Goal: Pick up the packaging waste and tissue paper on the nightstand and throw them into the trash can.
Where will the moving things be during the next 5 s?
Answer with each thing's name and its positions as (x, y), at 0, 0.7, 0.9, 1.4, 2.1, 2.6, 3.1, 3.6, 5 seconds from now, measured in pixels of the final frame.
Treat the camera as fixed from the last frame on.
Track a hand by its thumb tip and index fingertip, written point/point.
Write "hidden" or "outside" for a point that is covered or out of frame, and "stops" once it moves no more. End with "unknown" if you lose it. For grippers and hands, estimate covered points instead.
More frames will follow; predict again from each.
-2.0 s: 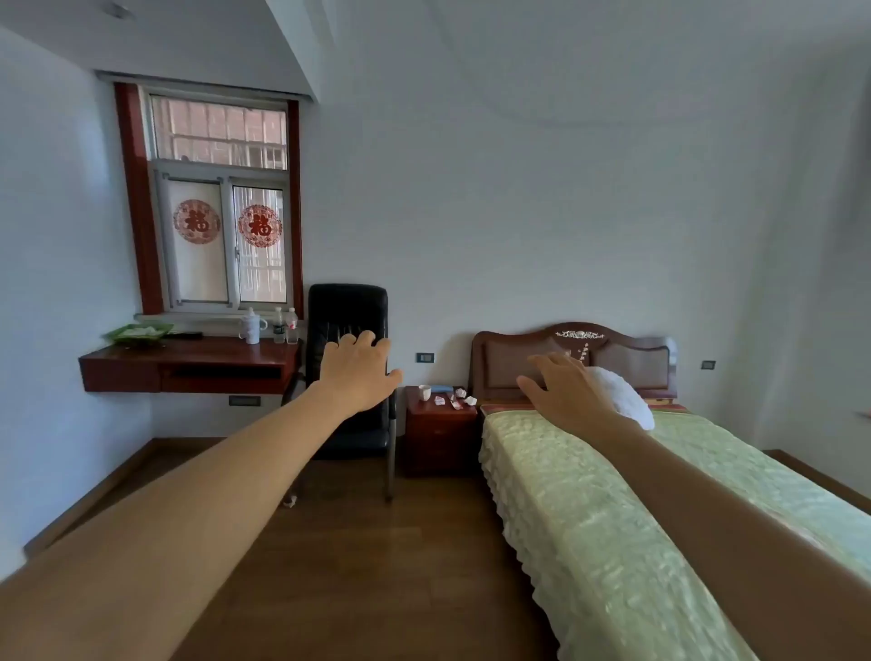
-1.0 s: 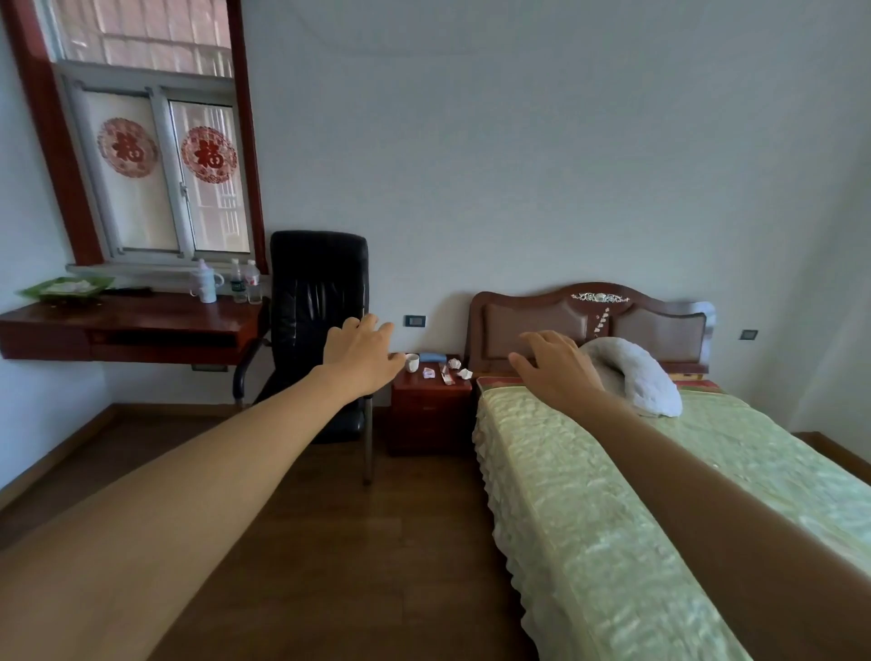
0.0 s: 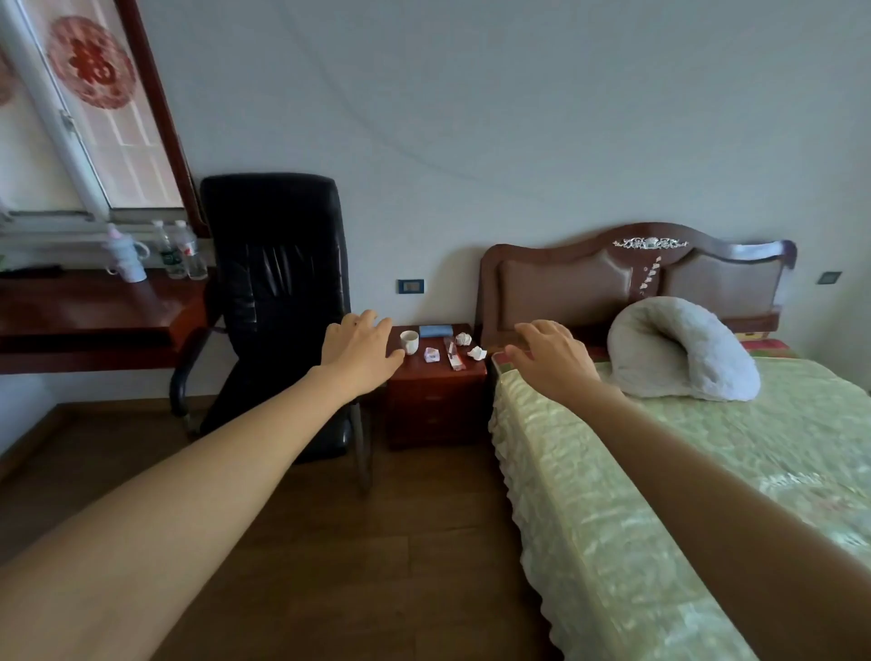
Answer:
red plastic knife packaging: (453, 354) (453, 354) (453, 354) (453, 354) (453, 354) (453, 354) (453, 354) (453, 354) (442, 305)
crumpled white tissue: (478, 353) (478, 353) (478, 353) (478, 353) (478, 353) (478, 353) (478, 353) (478, 353) (475, 312)
left hand: (402, 347)/(386, 320) (431, 316)/(418, 301) (422, 305)/(410, 291) (416, 305)/(407, 296) (439, 302)/(430, 297) (439, 312)/(436, 309) (451, 338)/(446, 335) (459, 357)/(448, 347) (442, 305)/(437, 300)
right hand: (511, 343)/(519, 329) (502, 302)/(506, 294) (483, 294)/(486, 286) (470, 298)/(473, 295) (477, 299)/(478, 298) (474, 311)/(477, 311) (480, 338)/(482, 335) (480, 354)/(480, 349) (475, 309)/(477, 309)

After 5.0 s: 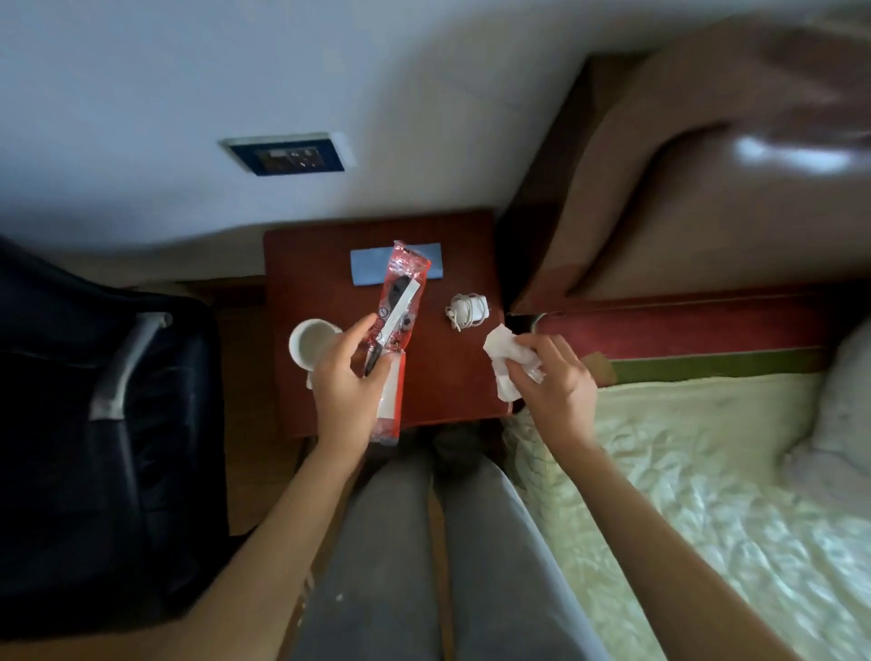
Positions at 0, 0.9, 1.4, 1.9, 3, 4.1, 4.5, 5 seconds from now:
red plastic knife packaging: (392, 338) (615, 597) outside outside outside outside outside outside
crumpled white tissue: (509, 360) outside outside hidden hidden hidden outside outside
left hand: (392, 354)/(372, 316) (587, 617)/(661, 581) outside outside outside unknown
right hand: (509, 359)/(517, 344) outside outside unknown

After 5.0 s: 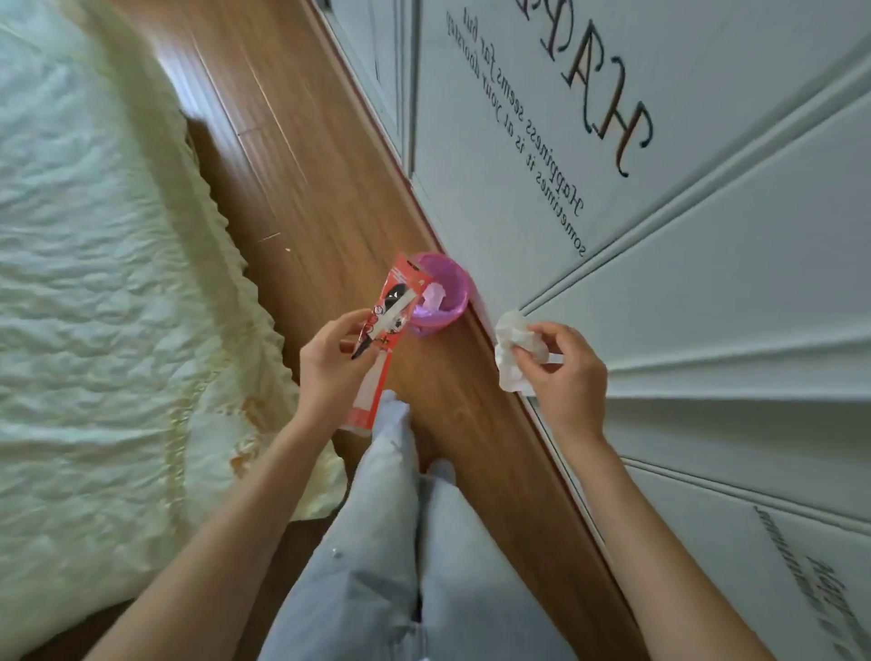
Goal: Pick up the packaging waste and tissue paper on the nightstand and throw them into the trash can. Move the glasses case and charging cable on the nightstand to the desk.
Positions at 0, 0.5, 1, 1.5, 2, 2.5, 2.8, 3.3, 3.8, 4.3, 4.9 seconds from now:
red plastic knife packaging: (382, 341) (398, 294) (427, 301) (415, 297) (415, 297) (415, 297) hidden hidden hidden hidden hidden
crumpled white tissue: (517, 352) (465, 283) (461, 302) (455, 280) (428, 281) hidden hidden hidden hidden hidden hidden
left hand: (379, 350)/(370, 312) (397, 289)/(393, 272) (426, 297)/(425, 285) (411, 269)/(407, 262) (402, 285)/(397, 275) (348, 241)/(336, 224) (291, 265)/(262, 250) (185, 616)/(127, 628) outside outside unknown
right hand: (515, 349)/(531, 331) (463, 282)/(473, 273) (459, 302)/(464, 293) (456, 279)/(459, 274) (438, 280)/(442, 270) (401, 219)/(399, 209) (352, 212)/(347, 195) (260, 455)/(241, 425) outside outside unknown

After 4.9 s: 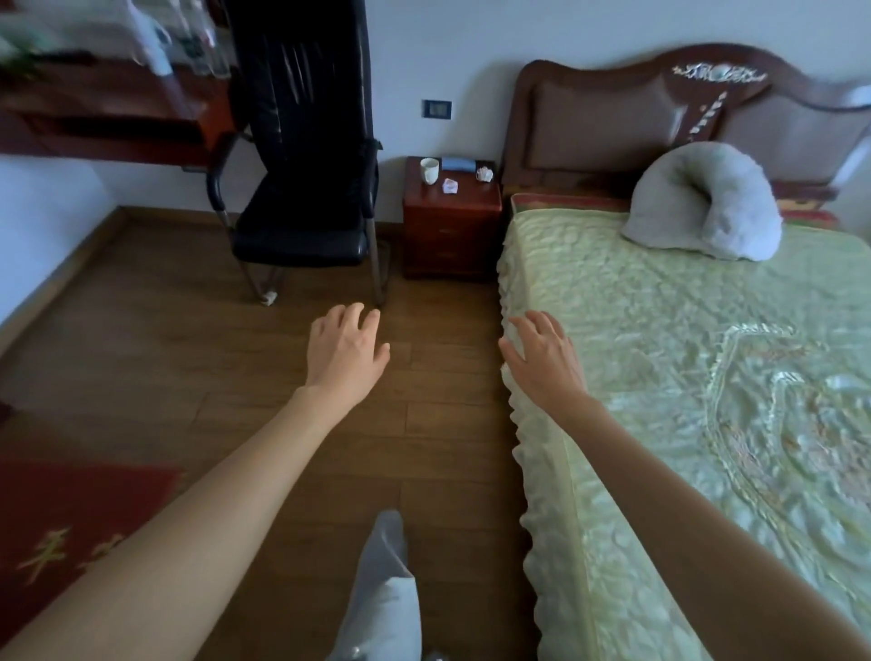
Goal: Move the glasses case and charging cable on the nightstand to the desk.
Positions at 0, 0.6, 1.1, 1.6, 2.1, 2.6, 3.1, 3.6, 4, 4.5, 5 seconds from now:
blue glasses case: (459, 165) (459, 165) (459, 165) (459, 165) (459, 165) (459, 165) (459, 165) (457, 169) (454, 164) (454, 152) (451, 109)
white charger with coiled cable: (485, 174) (485, 174) (485, 174) (485, 174) (485, 174) (485, 174) (485, 174) (485, 174) (482, 178) (480, 171) (481, 110)
left hand: (384, 343)/(371, 313) (409, 197)/(402, 176) (435, 143)/(428, 129) (440, 127)/(433, 118) (440, 118)/(434, 112) (457, 130)/(452, 124) (462, 161)/(460, 152) (458, 176)/(459, 165) (457, 170)/(456, 159) (457, 158)/(452, 146) (456, 116)/(445, 102)
right hand: (505, 339)/(515, 316) (482, 194)/(493, 184) (492, 139)/(499, 133) (486, 116)/(493, 113) (480, 105)/(485, 104) (489, 120)/(490, 118) (487, 150)/(488, 152) (478, 169)/(488, 167) (474, 178)/(488, 174) (475, 171)/(482, 167) (475, 112)/(478, 105)

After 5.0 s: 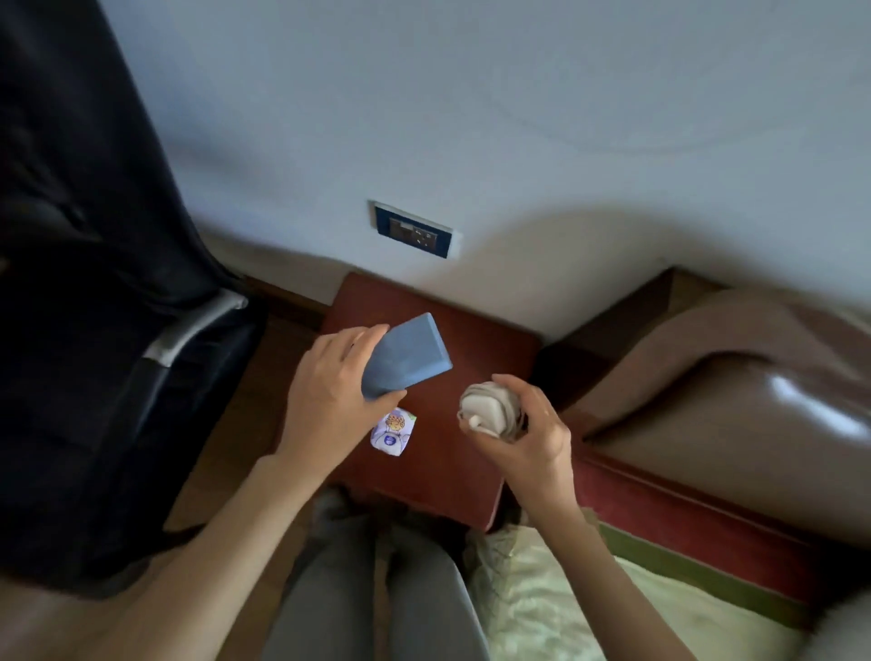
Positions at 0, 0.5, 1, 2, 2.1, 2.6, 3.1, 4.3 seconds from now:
blue glasses case: (395, 361) outside outside hidden hidden hidden outside outside
white charger with coiled cable: (490, 412) (184, 653) outside hidden hidden hidden outside outside
left hand: (398, 397)/(379, 333) outside outside unknown
right hand: (461, 426)/(489, 382) outside/(170, 588) outside unknown

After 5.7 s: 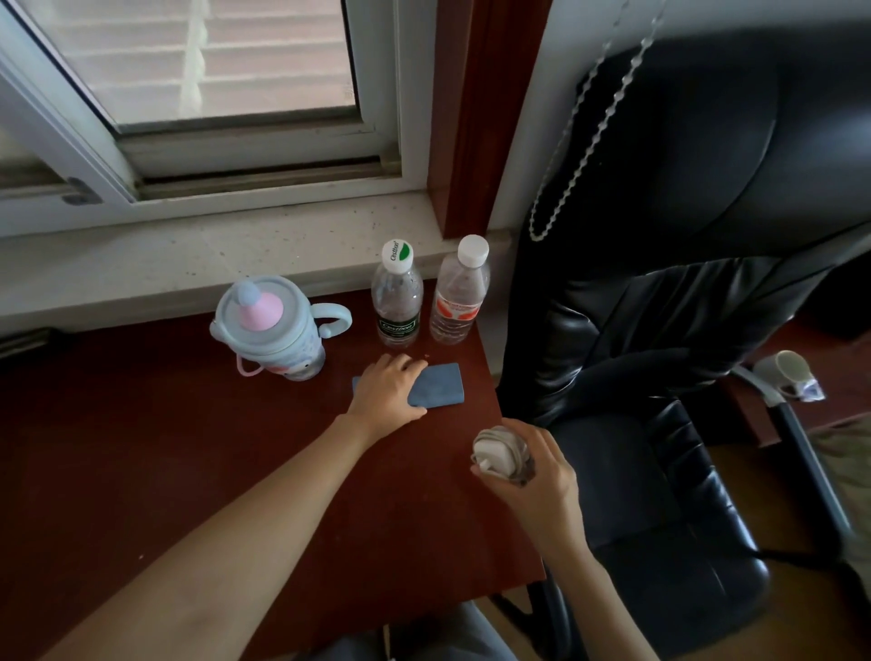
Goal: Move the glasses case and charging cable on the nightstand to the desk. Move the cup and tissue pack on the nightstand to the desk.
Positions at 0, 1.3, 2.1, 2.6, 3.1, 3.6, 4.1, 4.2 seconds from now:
white charger with coiled cable: (501, 457) (456, 452) (457, 455) (457, 447) stops
left hand: (427, 410)/(423, 361) (349, 539)/(336, 479) (347, 543)/(334, 484) (347, 542)/(334, 482) (348, 536)/(337, 476) (352, 559)/(350, 508) outside outside
right hand: (473, 470)/(499, 425) (434, 468)/(461, 429) (426, 479)/(469, 422) (431, 481)/(482, 420) (442, 502)/(506, 447) (475, 588)/(498, 564) outside outside

